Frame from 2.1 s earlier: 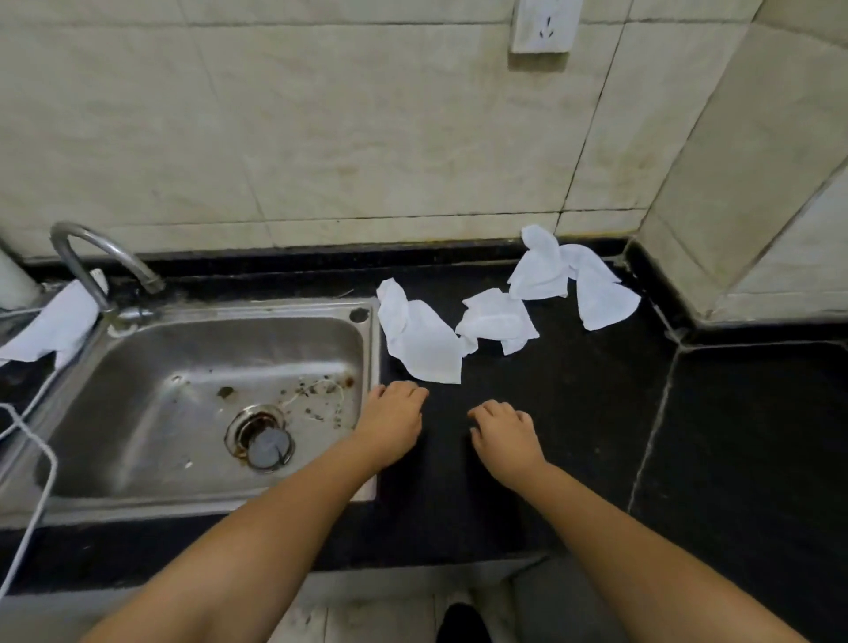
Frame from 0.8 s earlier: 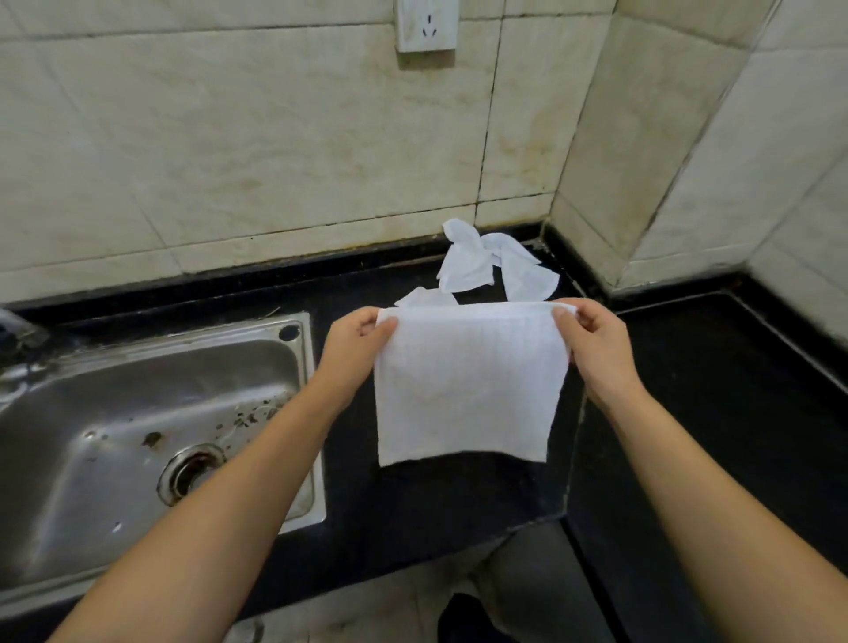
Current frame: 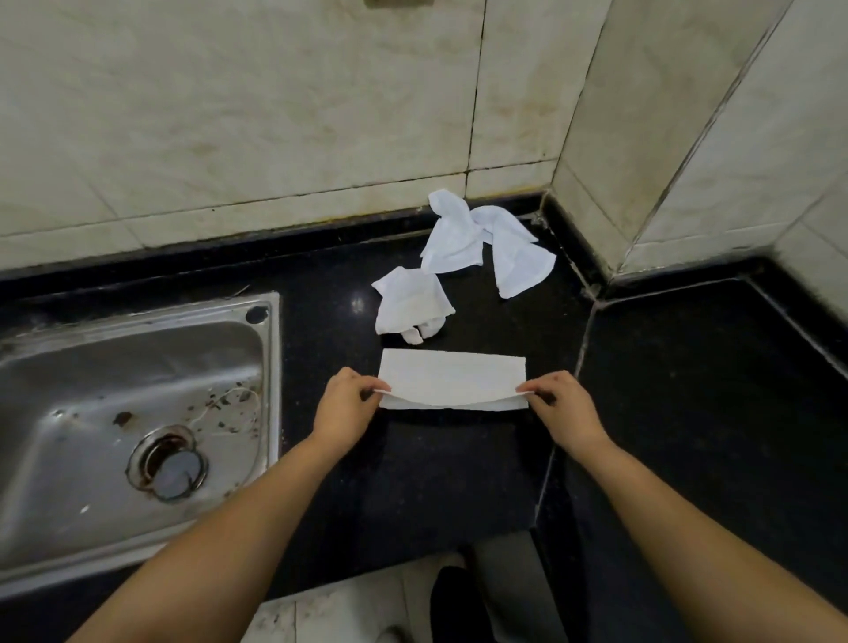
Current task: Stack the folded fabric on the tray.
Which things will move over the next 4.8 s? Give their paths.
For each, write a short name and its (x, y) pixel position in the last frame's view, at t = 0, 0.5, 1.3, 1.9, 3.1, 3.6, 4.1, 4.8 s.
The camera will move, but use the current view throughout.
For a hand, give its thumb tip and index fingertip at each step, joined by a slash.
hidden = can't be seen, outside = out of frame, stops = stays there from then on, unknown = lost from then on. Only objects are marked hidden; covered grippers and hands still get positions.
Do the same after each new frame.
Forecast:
white fabric cloth: (453, 378) (465, 357) (447, 422) (441, 438) (438, 451) (415, 442) (402, 453) (401, 470)
left hand: (379, 391)/(386, 389) (392, 312)/(406, 309) (369, 331)/(378, 331) (369, 409)/(374, 412) (530, 505)/(521, 462) (464, 461)/(466, 456) (363, 474)/(363, 473) (357, 444)/(360, 438)
right hand: (525, 394)/(517, 386) (542, 320)/(530, 319) (546, 335)/(538, 335) (523, 419)/(517, 416) (506, 420)/(510, 415) (484, 401)/(477, 403) (384, 406)/(386, 411) (412, 420)/(421, 426)

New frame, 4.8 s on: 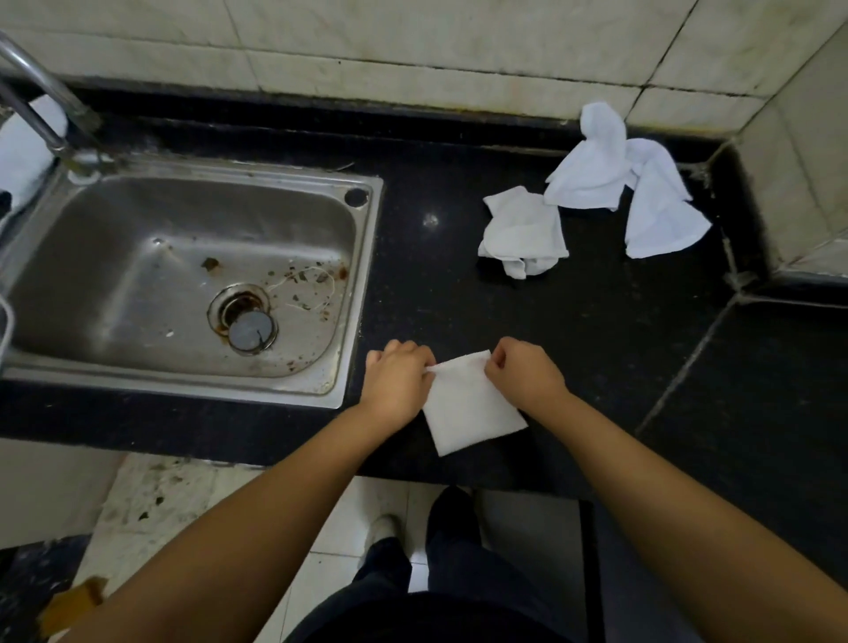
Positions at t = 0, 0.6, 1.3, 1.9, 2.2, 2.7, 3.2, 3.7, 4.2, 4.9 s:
white fabric cloth: (470, 402) (469, 406) (475, 387) (481, 380) (508, 378) outside hidden hidden hidden hidden
left hand: (431, 362)/(433, 357) (429, 362)/(429, 349) (443, 340)/(425, 324) (448, 370)/(438, 365) (475, 364)/(476, 351) outside unknown
right hand: (490, 357)/(497, 365) (482, 360)/(473, 347) (517, 341)/(528, 333) (505, 374)/(515, 378) (539, 383)/(532, 368) outside unknown

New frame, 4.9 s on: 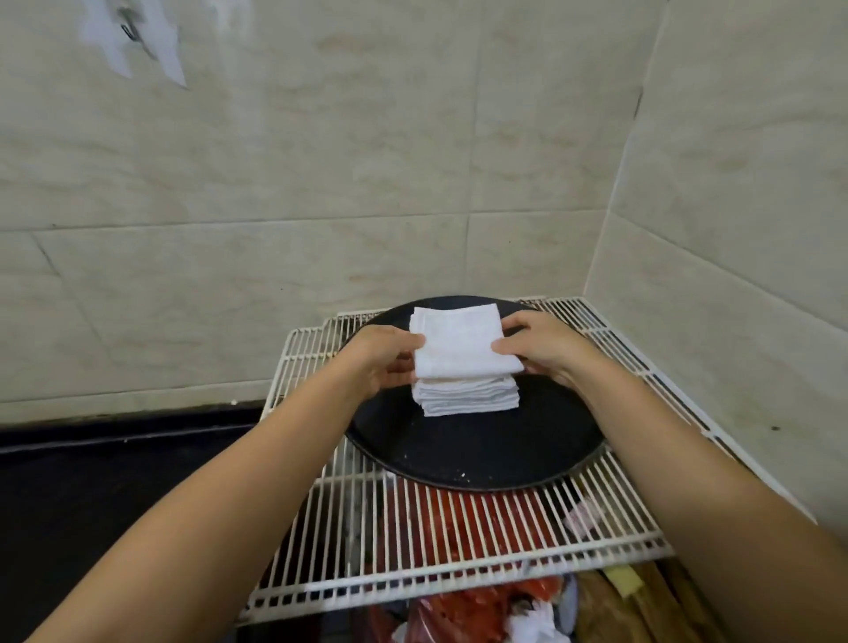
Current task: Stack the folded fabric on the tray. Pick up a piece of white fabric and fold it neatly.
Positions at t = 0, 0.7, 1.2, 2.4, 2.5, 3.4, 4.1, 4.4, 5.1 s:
white fabric cloth: (462, 341) (436, 369) hidden hidden hidden hidden hidden hidden hidden
left hand: (425, 341)/(420, 342) (108, 430)/(115, 447) unknown
right hand: (494, 348)/(491, 336) (215, 384)/(212, 361) outside unknown

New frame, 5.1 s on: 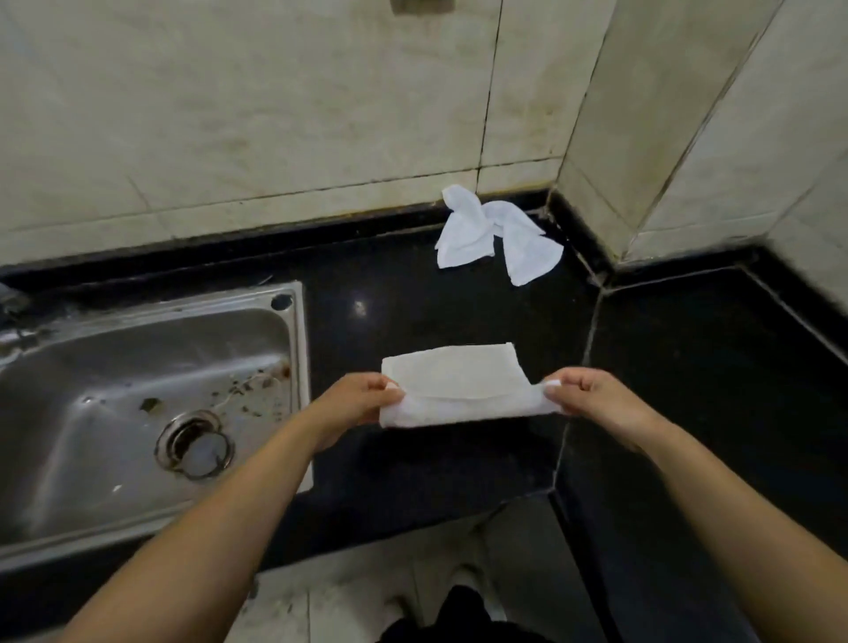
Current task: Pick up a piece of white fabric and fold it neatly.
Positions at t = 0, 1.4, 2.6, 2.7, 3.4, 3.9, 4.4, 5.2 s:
white fabric cloth: (457, 386) (439, 416) (483, 408) (476, 412) (486, 408) outside hidden hidden
left hand: (402, 395)/(404, 400) (389, 426)/(371, 427) (467, 400)/(459, 386) (446, 383)/(426, 381) (458, 390)/(457, 396) (625, 612)/(648, 616) unknown
right hand: (544, 392)/(534, 394) (387, 379)/(376, 374) (530, 374)/(522, 370) (515, 387)/(528, 394) (515, 406)/(517, 401) outside unknown

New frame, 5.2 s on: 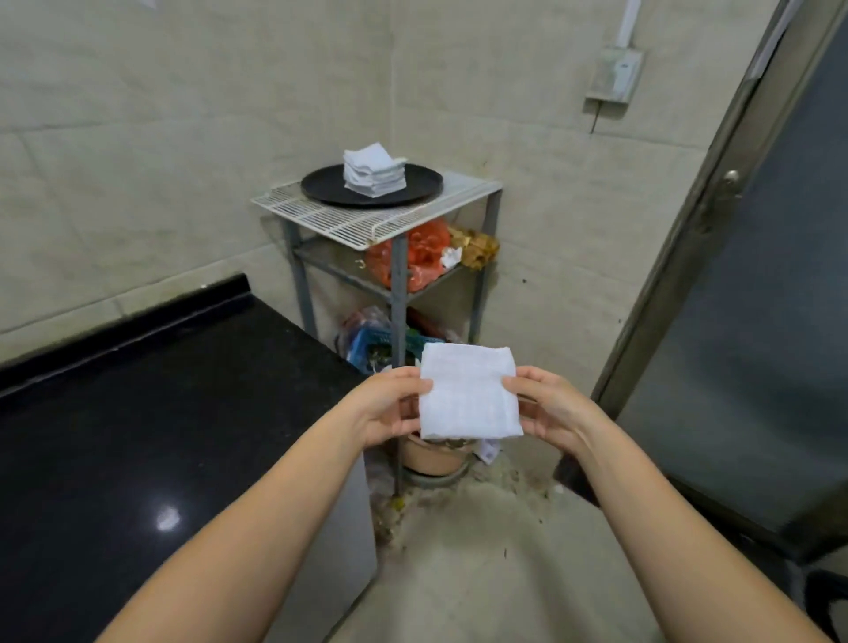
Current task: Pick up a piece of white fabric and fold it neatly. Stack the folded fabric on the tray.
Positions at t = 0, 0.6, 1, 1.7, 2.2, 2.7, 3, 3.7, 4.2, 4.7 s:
white fabric cloth: (469, 391) (409, 172) (377, 144) (373, 155) hidden hidden hidden hidden hidden hidden
left hand: (434, 388)/(436, 376) (386, 167)/(389, 163) (357, 146)/(357, 143) (333, 144)/(333, 147) (182, 335)/(165, 349) outside unknown
right hand: (501, 383)/(498, 377) (425, 166)/(423, 163) (387, 143)/(391, 140) (375, 118)/(371, 122) (201, 316)/(179, 314) outside outside unknown

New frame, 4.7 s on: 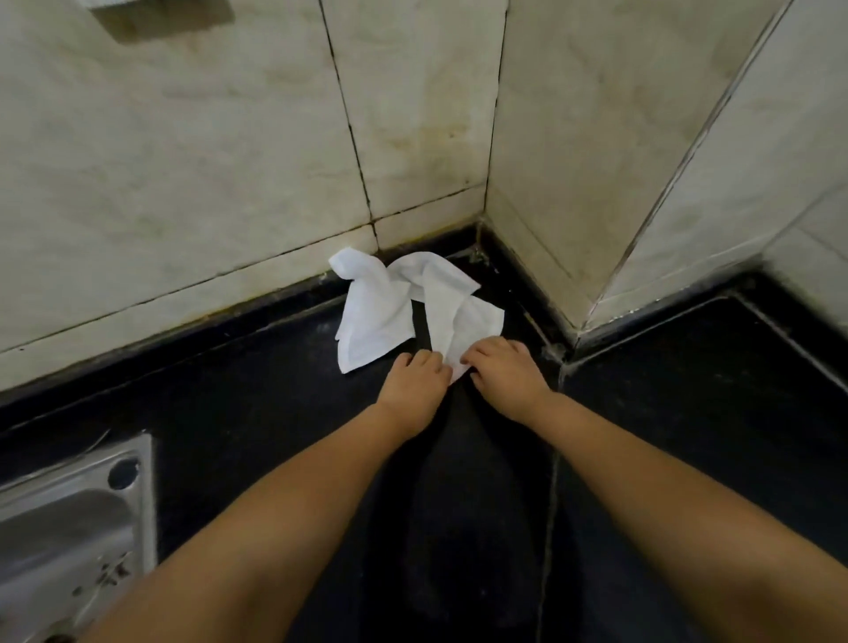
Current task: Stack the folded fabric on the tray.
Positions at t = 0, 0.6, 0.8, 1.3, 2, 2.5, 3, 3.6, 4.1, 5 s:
white fabric cloth: (457, 316) (424, 379) (427, 551) outside (370, 622) (390, 600) (394, 607) (374, 611) outside (408, 616)
left hand: (435, 387)/(446, 361) (409, 398)/(407, 401) (345, 444)/(342, 464) (152, 612)/(159, 622) (234, 525)/(248, 520) (287, 591)/(299, 596) outside/(320, 642) (306, 636)/(292, 631) (289, 641)/(292, 625) outside
right hand: (474, 370)/(461, 353) (444, 391)/(443, 365) (402, 486)/(400, 448) outside (445, 503)/(430, 504) (486, 565)/(465, 559) (516, 641)/(489, 619) (306, 551)/(303, 538) (327, 541)/(320, 545) (481, 550)/(465, 538)

